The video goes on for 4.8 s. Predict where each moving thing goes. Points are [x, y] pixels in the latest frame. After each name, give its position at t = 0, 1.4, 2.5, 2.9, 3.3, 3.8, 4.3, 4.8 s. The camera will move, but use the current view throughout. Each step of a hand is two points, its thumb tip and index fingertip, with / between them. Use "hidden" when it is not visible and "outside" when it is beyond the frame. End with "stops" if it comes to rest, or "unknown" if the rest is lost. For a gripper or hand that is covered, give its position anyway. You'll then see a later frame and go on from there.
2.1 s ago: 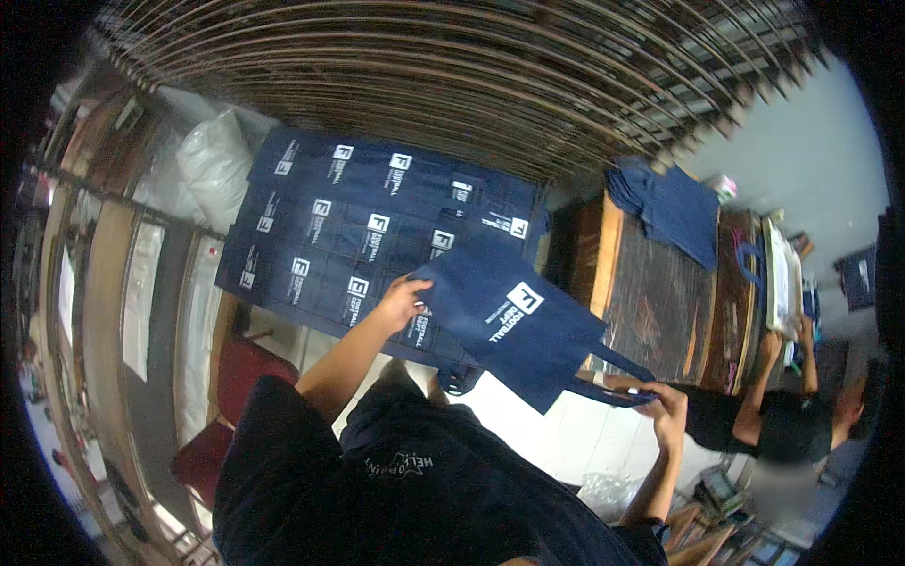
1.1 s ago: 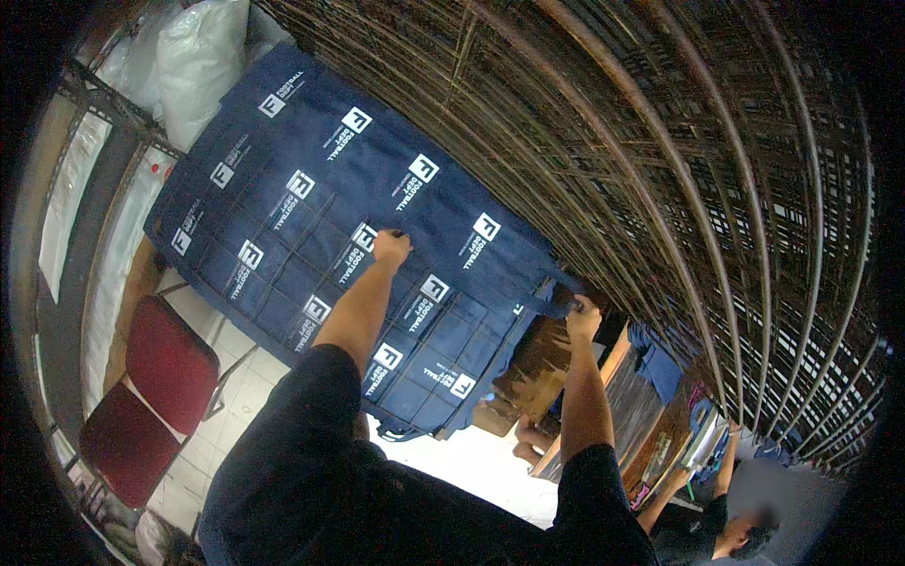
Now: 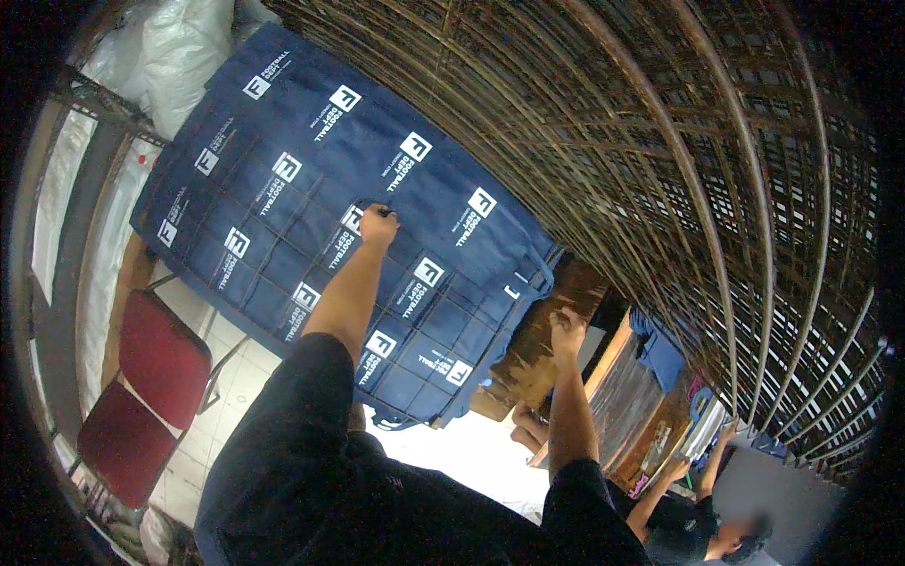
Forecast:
navy tote bag with white F logo: [706, 420] [706, 420] [706, 420] [706, 420] [706, 420] [706, 420] [620, 425] [608, 454]
left hand: [393, 213]/[387, 209] [262, 338]/[257, 316] [269, 372]/[267, 349] [271, 377]/[269, 353] [272, 378]/[266, 359] [235, 380]/[227, 362] [297, 393]/[289, 367] [466, 505]/[466, 477]
right hand: [552, 314]/[561, 308] [507, 436]/[542, 424] [509, 440]/[542, 424] [507, 439]/[541, 423] [569, 438]/[570, 429] [607, 434]/[590, 419] [583, 451]/[579, 448] [585, 451]/[580, 444]

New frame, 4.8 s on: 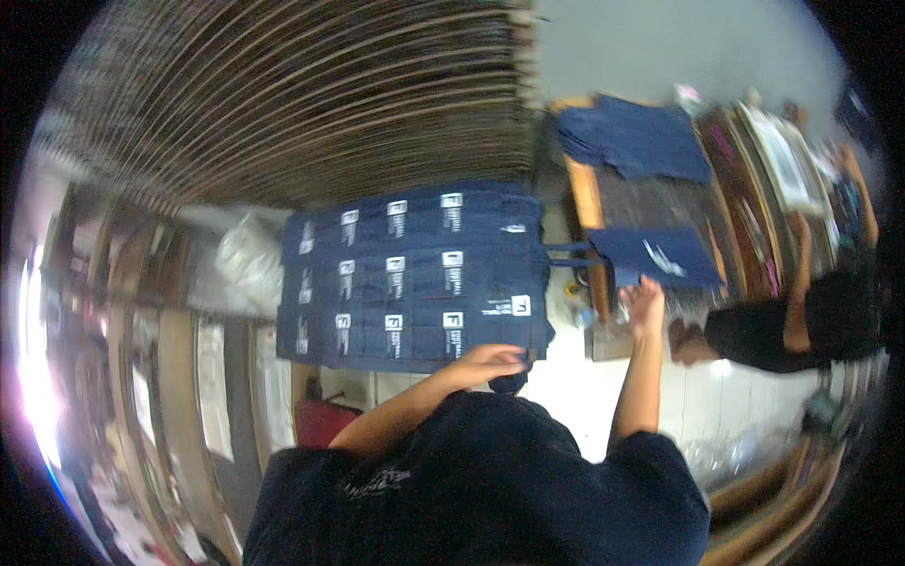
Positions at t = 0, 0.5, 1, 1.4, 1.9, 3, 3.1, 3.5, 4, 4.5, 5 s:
navy tote bag with white F logo: [653, 258] [420, 308] [279, 330] [241, 284] [291, 272] [300, 277] stops
left hand: [518, 366]/[524, 353] [432, 294]/[417, 279] [296, 328]/[292, 321] [250, 317]/[247, 308] [287, 309]/[275, 310] [299, 325]/[294, 326] [302, 331]/[296, 332] [334, 376]/[329, 373] [337, 400]/[332, 398] [380, 447]/[372, 446] [421, 523]/[416, 527]
right hand: [649, 280]/[643, 279] [490, 341]/[475, 343] [401, 330]/[398, 317] [335, 298]/[330, 284] [350, 296]/[346, 284] [352, 297]/[349, 286] [352, 298]/[349, 287] [354, 295]/[350, 285] [354, 293]/[352, 283] [463, 374]/[458, 350] [459, 377]/[454, 362]

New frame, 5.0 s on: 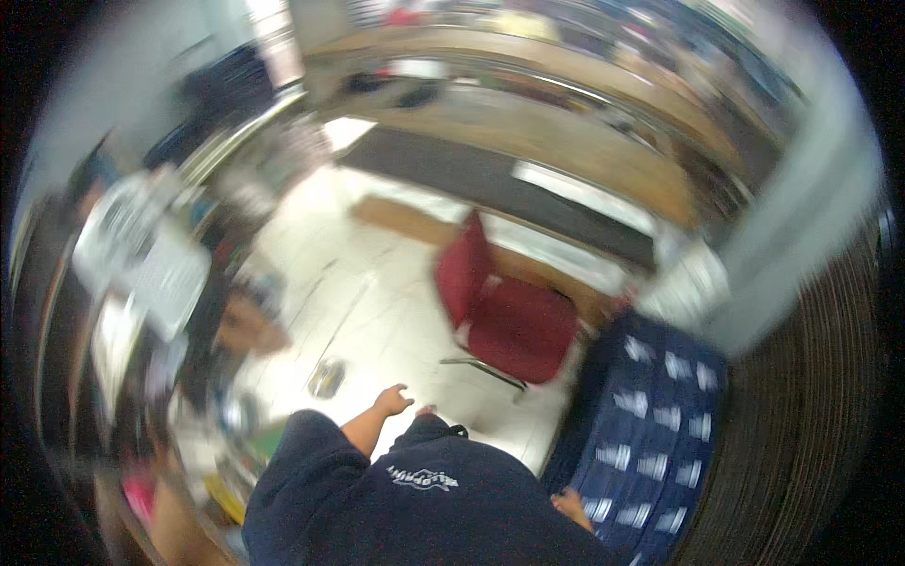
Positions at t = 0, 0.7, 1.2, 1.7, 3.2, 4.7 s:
left hand: [411, 402]/[402, 387] [300, 403]/[289, 403] [285, 292]/[278, 297] [250, 205]/[248, 215] [175, 141]/[180, 151] [166, 130]/[168, 144]
right hand: [551, 490]/[560, 484] [386, 326]/[394, 310] [382, 263]/[387, 252] [308, 172]/[307, 162] [223, 141]/[221, 141] [186, 138]/[192, 134]

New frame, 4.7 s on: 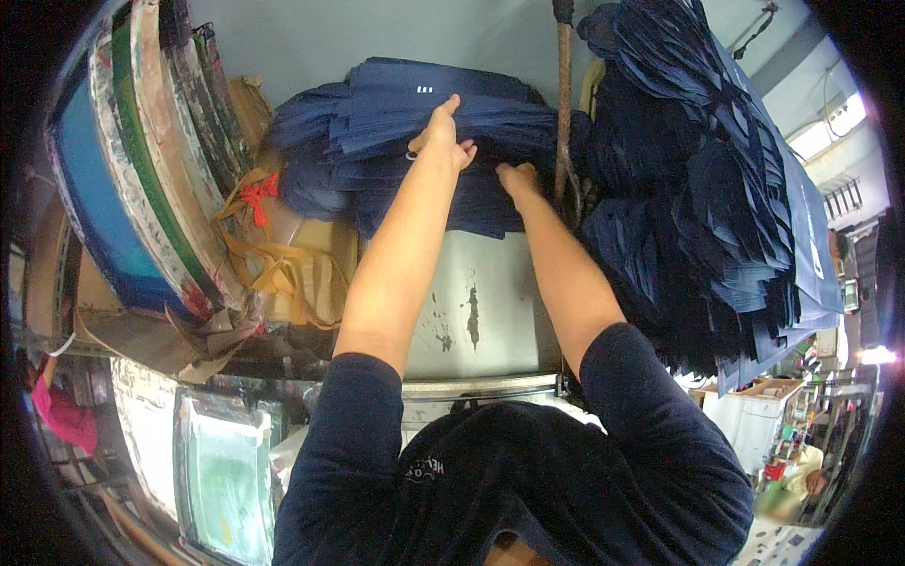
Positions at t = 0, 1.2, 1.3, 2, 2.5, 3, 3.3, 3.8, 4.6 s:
thick stack of navy printed totes: [431, 113] [428, 137] [432, 136] [428, 117] [412, 54] [543, 514] outside outside outside
left hand: [457, 98]/[434, 136] [451, 161]/[418, 189] [461, 153]/[420, 192] [445, 145]/[419, 166] [395, 59]/[386, 56] outside outside outside outside
right hand: [498, 169]/[521, 163] [563, 173]/[530, 157] [565, 184]/[531, 170] [546, 316]/[538, 298] [562, 359]/[546, 342] [661, 399]/[563, 425] [645, 530]/outside outside outside

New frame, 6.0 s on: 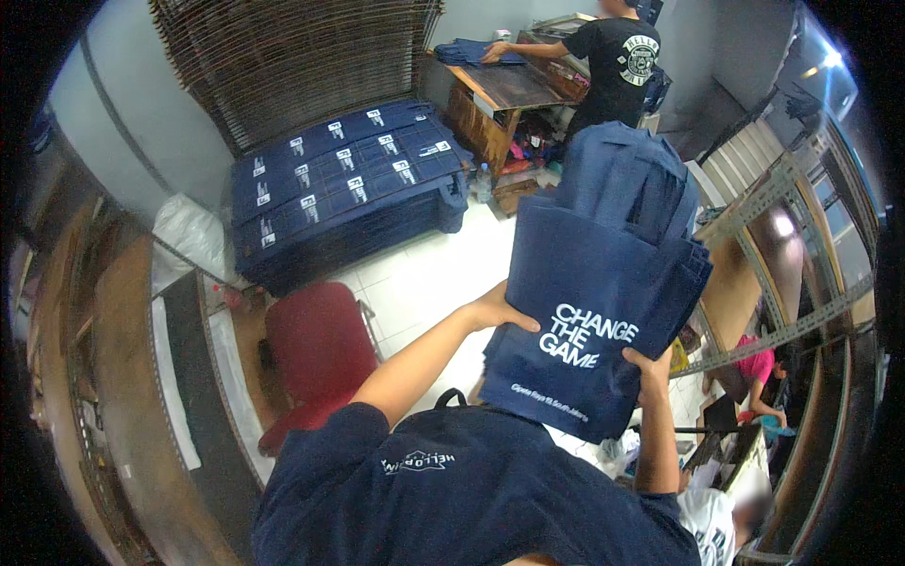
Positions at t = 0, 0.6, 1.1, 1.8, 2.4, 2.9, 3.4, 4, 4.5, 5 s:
thick stack of navy printed totes: [594, 311] [564, 229] [541, 107] [501, 14] [472, 50] [469, 51] [469, 51] hidden hidden hidden
left hand: [538, 332]/[536, 279] [373, 318]/[357, 330] [410, 176]/[394, 178] [422, 281]/[411, 299] [471, 251]/[458, 277] [489, 269]/[469, 296] [521, 280]/[513, 314] [532, 363]/[540, 377] [526, 425]/[538, 421] outside
right hand: [624, 355]/[647, 320] [619, 264]/[604, 224] [606, 134]/[582, 98] [533, 7]/outside [491, 57]/[479, 48] [485, 65]/[490, 47] [479, 208]/[454, 206] [411, 312]/[390, 329] [397, 537]/outside [330, 562]/[320, 565]

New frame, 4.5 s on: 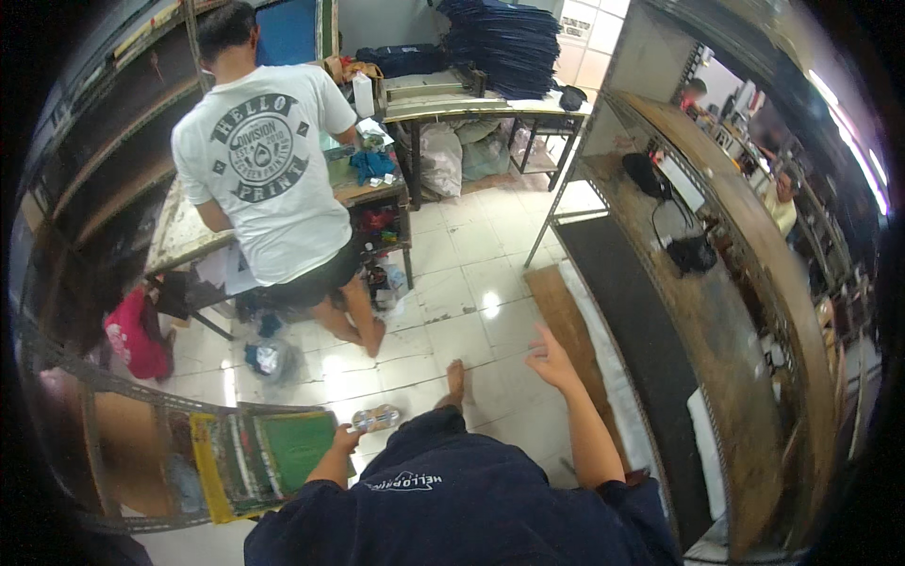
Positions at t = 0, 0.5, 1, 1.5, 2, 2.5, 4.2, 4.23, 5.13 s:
thin stack of navy printed totes: [402, 55] [402, 55] [402, 55] [402, 55] [402, 55] [404, 54] [396, 31] [397, 37] [403, 57]
left hand: [367, 430]/[352, 426] [467, 253]/[456, 251] [467, 140]/[455, 145] [426, 79]/[416, 80] [383, 72]/[376, 60] [383, 75]/[381, 65] [387, 39]/[381, 42] [389, 44]/[382, 48] [400, 76]/[390, 86]
right hand: [527, 360]/[538, 325] [575, 310]/[583, 304] [518, 177]/[519, 164] [457, 89]/[455, 81] [422, 64]/[421, 54] [390, 67]/[386, 56] [430, 17]/[423, 21] [430, 26]/[423, 32] [420, 73]/[411, 58]

